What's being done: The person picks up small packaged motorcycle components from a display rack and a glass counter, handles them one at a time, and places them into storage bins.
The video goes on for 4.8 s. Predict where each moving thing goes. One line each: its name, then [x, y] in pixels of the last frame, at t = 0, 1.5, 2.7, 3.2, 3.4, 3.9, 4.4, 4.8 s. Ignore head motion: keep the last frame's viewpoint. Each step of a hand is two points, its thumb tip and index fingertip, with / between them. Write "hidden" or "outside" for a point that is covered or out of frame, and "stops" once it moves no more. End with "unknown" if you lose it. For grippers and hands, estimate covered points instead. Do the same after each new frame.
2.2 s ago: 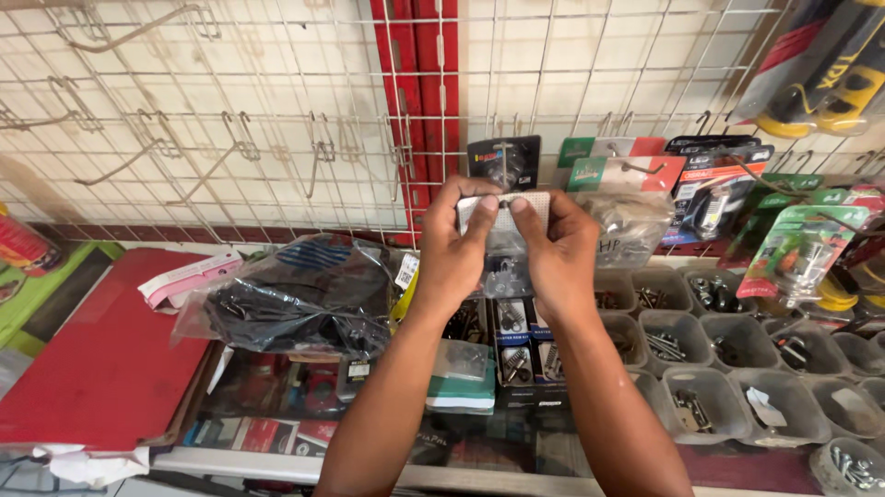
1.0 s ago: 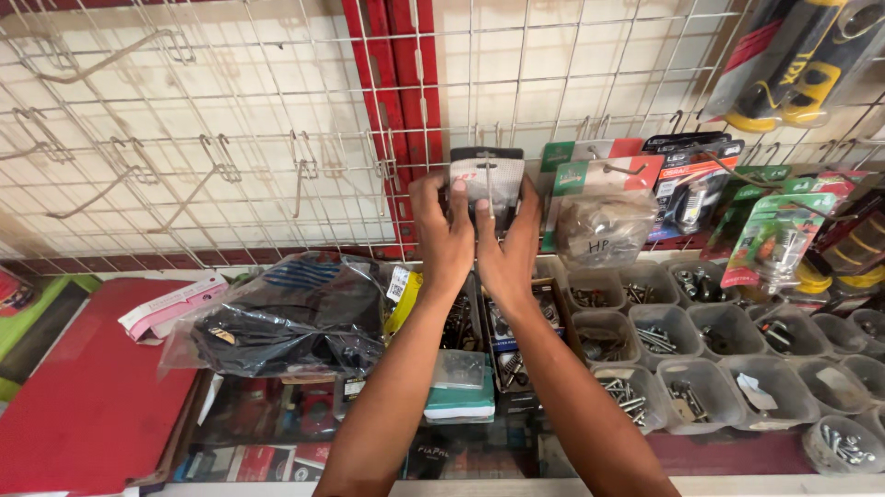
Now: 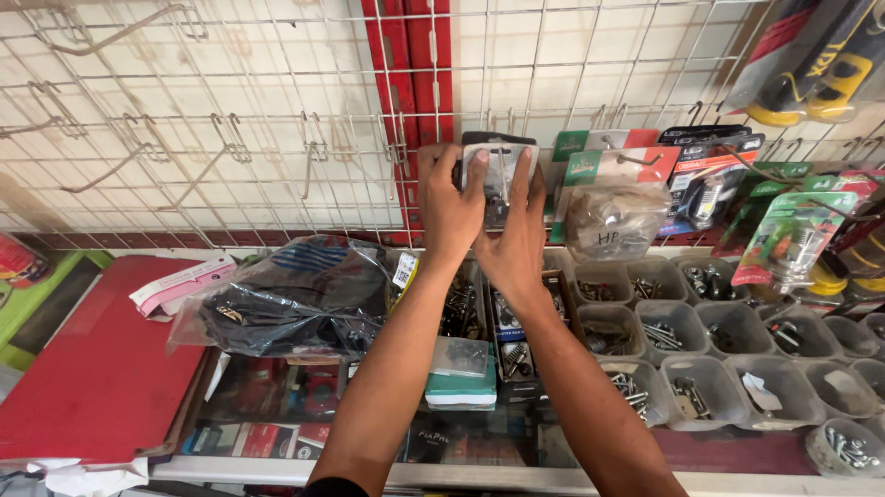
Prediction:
white carded bulb pack: [498, 182] [468, 167] hidden hidden hidden hidden hidden hidden
left hand: [483, 154]/[464, 154] [446, 281]/[432, 257] outside outside outside unknown
right hand: [477, 215]/[533, 147] [459, 295]/[477, 248] outside outside outside outside unknown

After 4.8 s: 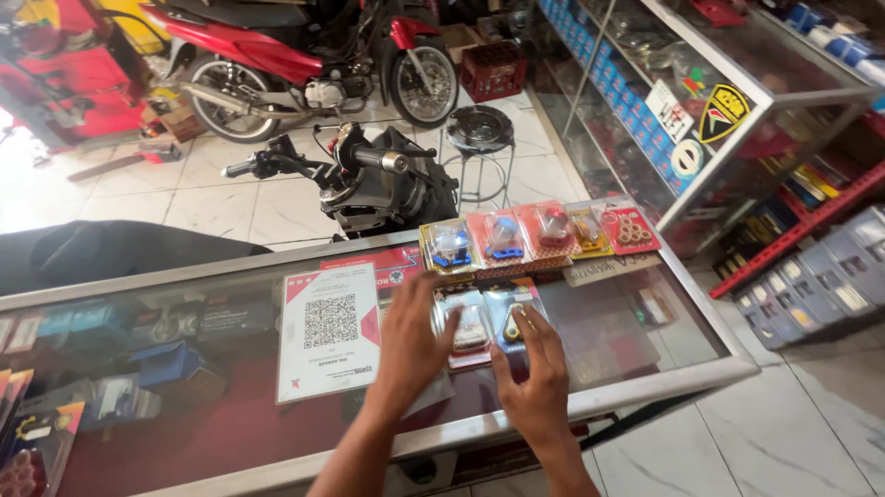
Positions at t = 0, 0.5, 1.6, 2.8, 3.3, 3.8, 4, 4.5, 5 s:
yellow pack with blue part: [448, 246] [442, 238] [428, 233] [529, 316] [583, 441] outside outside outside outside
left hand: [460, 310]/[439, 279] [439, 250]/[408, 245] [442, 253]/[430, 234] [523, 350]/[523, 287] [568, 485]/[582, 420] outside/[622, 481] outside outside outside
right hand: [495, 345]/[516, 308] [452, 258]/[462, 220] [457, 253]/[467, 219] [530, 351]/[568, 313] [580, 489]/[621, 452] outside outside outside outside

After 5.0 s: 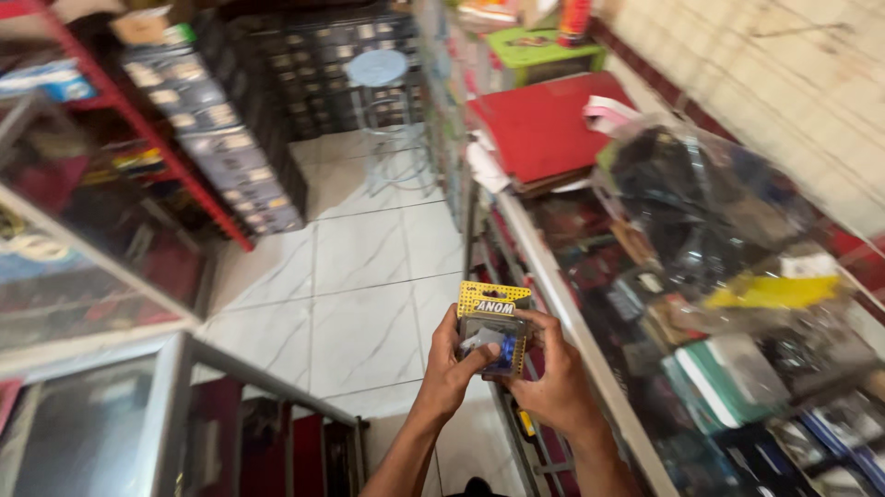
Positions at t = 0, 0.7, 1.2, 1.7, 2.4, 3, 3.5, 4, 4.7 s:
yellow pack with blue part: [491, 330] [661, 301] [725, 260] [879, 222] outside outside outside outside outside
left hand: [496, 347]/[487, 307] [627, 274]/[651, 281] [735, 242]/[734, 243] outside outside outside outside outside [864, 236]/outside
right hand: [486, 369]/[519, 309] [624, 342]/[690, 308] [721, 345]/[759, 286] outside outside outside [870, 242]/outside outside [846, 262]/outside

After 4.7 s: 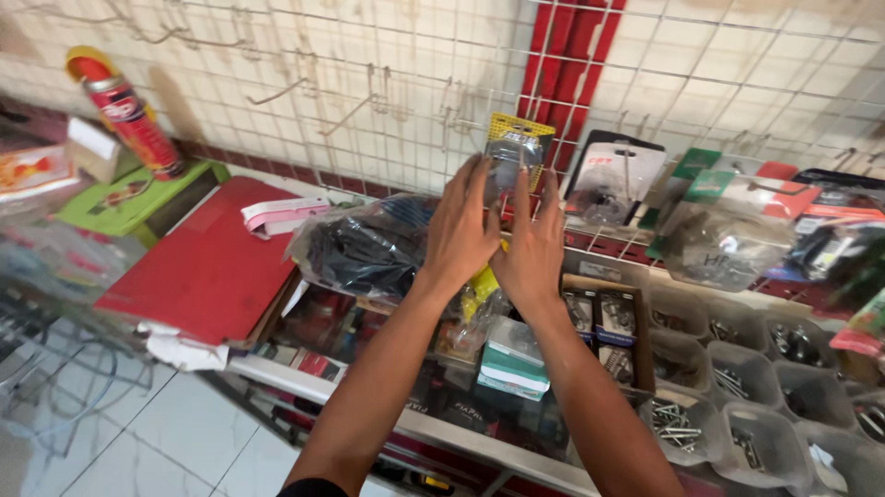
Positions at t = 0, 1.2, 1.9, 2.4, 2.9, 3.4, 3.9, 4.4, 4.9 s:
left hand: [494, 208]/[485, 156] [392, 419]/[366, 376] outside outside unknown
right hand: [498, 225]/[524, 169] [413, 416]/[401, 369] outside outside unknown

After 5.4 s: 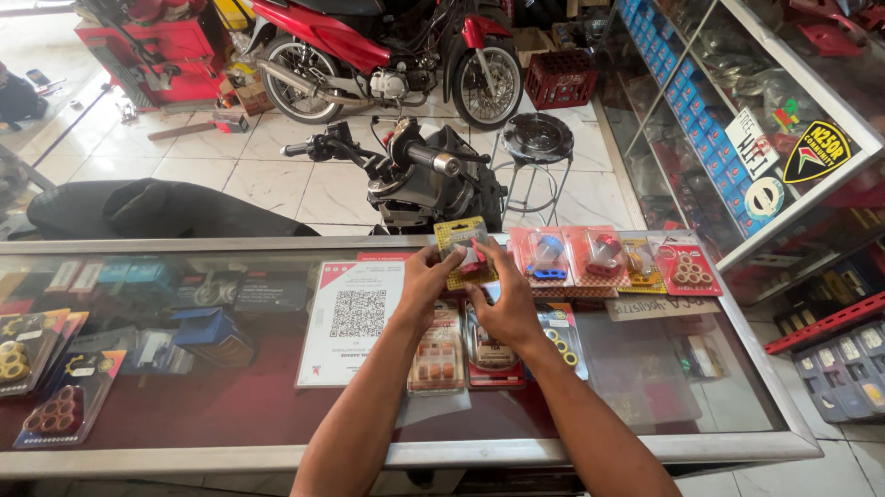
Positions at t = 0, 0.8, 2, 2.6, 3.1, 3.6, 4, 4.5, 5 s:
yellow pack with red part: [466, 253] [496, 259] [670, 489] outside outside outside outside hidden hidden
left hand: [461, 248]/[461, 249] [494, 261]/[489, 245] outside/[667, 466] outside outside outside outside unknown
right hand: [469, 288]/[477, 243] [492, 296]/[512, 255] outside outside outside outside outside unknown

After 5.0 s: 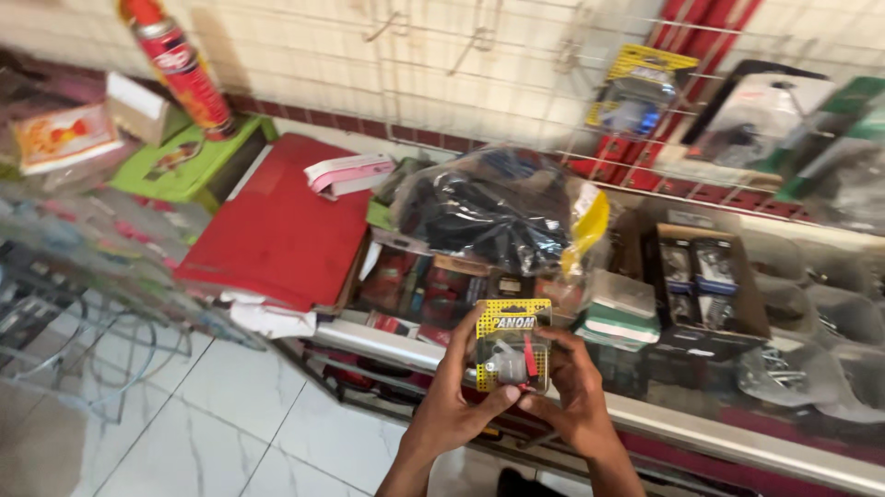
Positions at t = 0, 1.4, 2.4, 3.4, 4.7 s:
yellow pack with red part: [512, 347] [715, 325] [700, 244] [696, 210] [692, 191]
left hand: [517, 390]/[482, 308] [730, 278]/[722, 244] [700, 243]/[677, 191] [700, 236]/[657, 169] [671, 244]/[624, 182]
right hand: [514, 399]/[537, 329] [713, 399]/[754, 299] [670, 302]/[737, 228] [674, 271]/[767, 199] [663, 266]/[760, 215]

